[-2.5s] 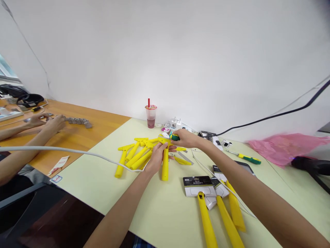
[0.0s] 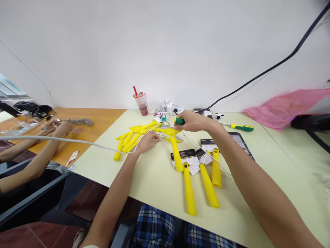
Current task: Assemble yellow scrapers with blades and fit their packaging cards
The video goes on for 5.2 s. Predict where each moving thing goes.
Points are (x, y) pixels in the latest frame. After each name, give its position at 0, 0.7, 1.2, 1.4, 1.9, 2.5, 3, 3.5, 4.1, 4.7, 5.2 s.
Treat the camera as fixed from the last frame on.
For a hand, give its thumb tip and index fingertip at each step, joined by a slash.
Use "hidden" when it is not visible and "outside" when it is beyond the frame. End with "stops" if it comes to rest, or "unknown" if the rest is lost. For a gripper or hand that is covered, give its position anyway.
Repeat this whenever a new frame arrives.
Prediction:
yellow plastic scraper: (175, 146) (171, 149) (172, 149) (173, 149) (173, 149) (172, 152) (167, 134) (165, 121) (153, 126) (149, 128) (148, 130)
green and yellow screwdriver: (180, 121) (176, 126) (177, 125) (177, 125) (178, 126) (178, 126) (178, 116) (179, 109) (175, 118) (171, 122) (171, 123)
left hand: (160, 139)/(158, 141) (165, 134)/(164, 136) (165, 134)/(164, 134) (166, 135)/(163, 134) (166, 138)/(167, 131) (166, 138)/(167, 132) (176, 139)/(166, 120) (169, 130)/(173, 116) (157, 122)/(156, 114) (150, 128)/(148, 116) (149, 129)/(148, 115)
right hand: (177, 129)/(183, 128) (173, 133)/(178, 132) (173, 134)/(177, 132) (173, 134)/(176, 132) (174, 134)/(175, 133) (173, 136)/(175, 134) (172, 121)/(175, 123) (172, 114)/(176, 118) (166, 108)/(172, 113) (164, 119)/(171, 119) (164, 120)/(171, 120)

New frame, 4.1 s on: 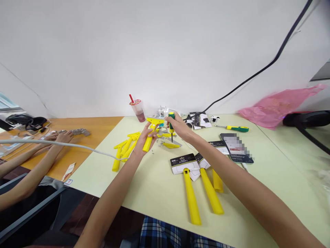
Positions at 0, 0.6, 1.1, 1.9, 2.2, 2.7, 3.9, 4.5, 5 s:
yellow plastic scraper: (151, 133) (147, 135) (146, 137) (158, 143) stops
green and yellow screwdriver: (172, 124) (169, 128) (168, 129) (171, 114) (171, 117) (171, 118) stops
left hand: (154, 128)/(153, 121) (147, 135)/(145, 123) (146, 136)/(146, 122) (159, 139)/(161, 129) (161, 140)/(164, 130) (162, 140)/(164, 132) stops
right hand: (162, 115)/(169, 119) (161, 125)/(168, 125) (162, 126)/(168, 126) (167, 105)/(174, 106) (163, 110)/(172, 110) (164, 110)/(172, 111) (162, 112)/(171, 113) stops

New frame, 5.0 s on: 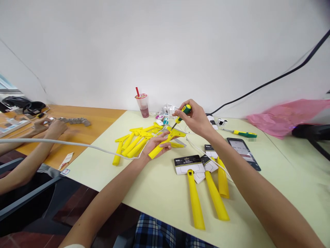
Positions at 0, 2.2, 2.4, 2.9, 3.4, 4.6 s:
green and yellow screwdriver: (180, 117) (180, 118) (180, 118) (180, 119) (176, 121) (174, 121)
right hand: (175, 108)/(181, 110) (174, 111)/(179, 111) (174, 111)/(179, 111) (173, 112)/(179, 112) (169, 115)/(176, 114) (168, 116)/(175, 114)

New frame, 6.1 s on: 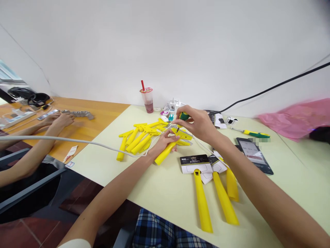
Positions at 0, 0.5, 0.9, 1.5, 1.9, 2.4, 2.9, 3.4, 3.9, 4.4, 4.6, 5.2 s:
right hand: (172, 122)/(177, 118) (178, 122)/(175, 110) (174, 125)/(178, 115) (180, 119)/(182, 118) (180, 120)/(180, 117) (181, 120)/(180, 118) (180, 121)/(179, 118) (180, 119)/(179, 115) (181, 118)/(176, 110) (177, 120)/(173, 115) (177, 121)/(174, 115) (185, 119)/(177, 111)

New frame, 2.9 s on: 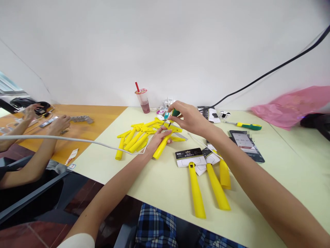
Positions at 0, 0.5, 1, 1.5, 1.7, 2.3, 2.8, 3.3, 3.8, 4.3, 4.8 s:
yellow plastic scraper: (165, 141) (165, 141) (165, 140) (165, 140) (165, 140) (164, 140) (166, 140) (165, 139) (163, 138) (164, 138) (157, 132)
green and yellow screwdriver: (174, 116) (175, 113) (174, 113) (172, 114) (172, 114) (175, 112) (177, 112) (174, 112) (172, 115) (170, 115) (162, 115)
left hand: (173, 130)/(166, 129) (173, 130)/(167, 130) (172, 130)/(166, 130) (172, 128)/(166, 130) (171, 130)/(166, 130) (172, 130)/(166, 129) (174, 131)/(167, 130) (172, 130)/(165, 129) (170, 128)/(164, 128) (171, 129)/(164, 128) (162, 123)/(155, 122)
right hand: (171, 117)/(170, 115) (171, 115)/(169, 112) (171, 114)/(166, 107) (169, 116)/(165, 112) (169, 118)/(166, 112) (176, 115)/(168, 108) (176, 115)/(169, 110) (174, 115)/(169, 111) (171, 118)/(167, 114) (169, 121)/(165, 114) (160, 119)/(157, 113)

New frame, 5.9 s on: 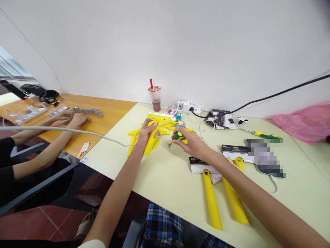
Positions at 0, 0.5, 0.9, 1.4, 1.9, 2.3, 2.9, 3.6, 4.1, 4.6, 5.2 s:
yellow plastic scraper: (154, 133) (156, 133) (159, 134) (160, 135) (159, 135) (159, 135) (160, 136) (162, 137) (165, 139) stops
green and yellow screwdriver: (176, 137) (181, 131) (199, 117) (184, 133) (188, 128) (189, 127) (191, 125) (193, 125) (197, 123) (197, 121) (195, 119)
left hand: (158, 124)/(152, 121) (160, 124)/(155, 123) (164, 127)/(158, 124) (166, 127)/(159, 125) (166, 127)/(159, 125) (166, 127)/(159, 125) (167, 127)/(160, 126) (169, 129)/(162, 127) (173, 132)/(166, 130) stops
right hand: (172, 141)/(173, 136) (177, 136)/(178, 128) (193, 122)/(197, 113) (179, 137)/(180, 131) (185, 130)/(187, 127) (185, 129)/(189, 125) (187, 127)/(191, 123) (187, 125)/(192, 122) (191, 123)/(196, 120) (192, 121)/(198, 118) (189, 121)/(195, 116)

